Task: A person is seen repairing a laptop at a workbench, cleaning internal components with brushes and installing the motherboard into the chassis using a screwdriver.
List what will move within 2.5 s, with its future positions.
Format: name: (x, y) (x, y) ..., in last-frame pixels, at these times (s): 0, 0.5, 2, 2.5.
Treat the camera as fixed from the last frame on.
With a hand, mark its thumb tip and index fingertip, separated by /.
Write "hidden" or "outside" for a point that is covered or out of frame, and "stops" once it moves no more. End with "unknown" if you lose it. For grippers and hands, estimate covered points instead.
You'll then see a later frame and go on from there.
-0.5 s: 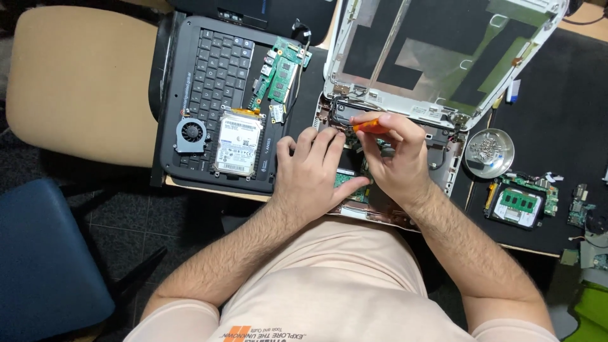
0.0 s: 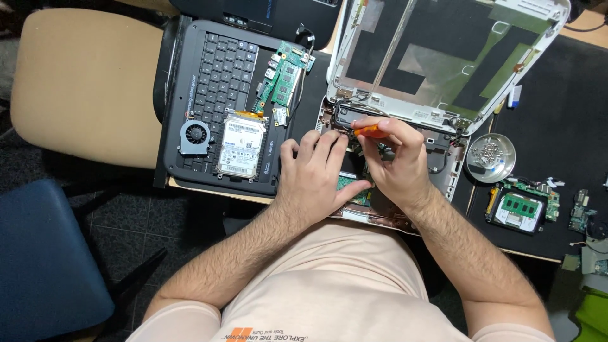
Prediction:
orange-handled screwdriver: (370, 131) (368, 131) (352, 129) (359, 129)
right hand: (360, 135)/(381, 119) (360, 134)/(380, 119) (347, 130)/(347, 119) (352, 133)/(362, 123)

